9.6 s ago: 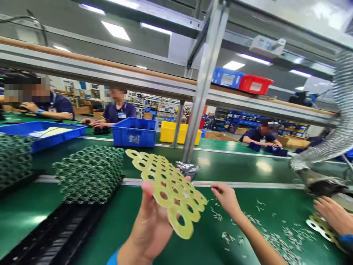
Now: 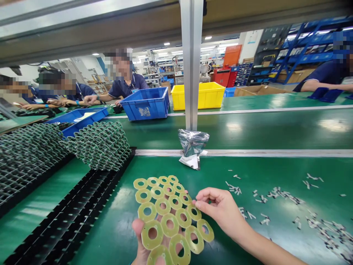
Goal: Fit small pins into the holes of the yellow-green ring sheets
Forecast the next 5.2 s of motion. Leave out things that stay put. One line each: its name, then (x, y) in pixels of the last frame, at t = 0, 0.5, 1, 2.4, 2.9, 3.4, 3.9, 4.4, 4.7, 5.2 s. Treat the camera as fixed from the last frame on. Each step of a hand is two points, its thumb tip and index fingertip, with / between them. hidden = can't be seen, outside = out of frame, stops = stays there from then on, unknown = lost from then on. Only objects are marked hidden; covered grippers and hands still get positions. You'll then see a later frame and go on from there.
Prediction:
yellow-green ring sheet: (170, 217) (170, 217) (172, 217) hidden hidden (171, 214) (168, 212) (167, 212) (163, 212) (162, 211)
small white and black pin: hidden hidden hidden hidden (224, 180) (221, 177) (201, 210) (198, 207) (197, 205) (197, 204)
right hand: (195, 203)/(196, 203) (195, 203)/(196, 202) (197, 207)/(194, 207) (234, 182)/(228, 183) (228, 178)/(227, 182) (224, 175)/(222, 181) (207, 212)/(205, 220) (197, 210)/(199, 209) (195, 208)/(197, 205) (195, 208)/(197, 204)

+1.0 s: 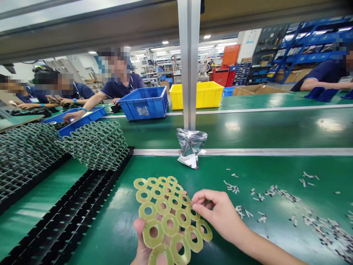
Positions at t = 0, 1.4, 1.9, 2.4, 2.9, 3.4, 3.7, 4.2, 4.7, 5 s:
yellow-green ring sheet: (169, 216) hidden hidden (169, 214) (166, 212) (164, 212) (160, 212) stops
small white and black pin: hidden hidden (222, 179) (219, 176) (199, 210) (196, 207) (195, 204) stops
right hand: (195, 206)/(192, 207) (231, 181)/(226, 182) (226, 177)/(225, 181) (222, 175)/(220, 180) (205, 211)/(203, 219) (195, 209)/(197, 209) (193, 208)/(195, 204) stops

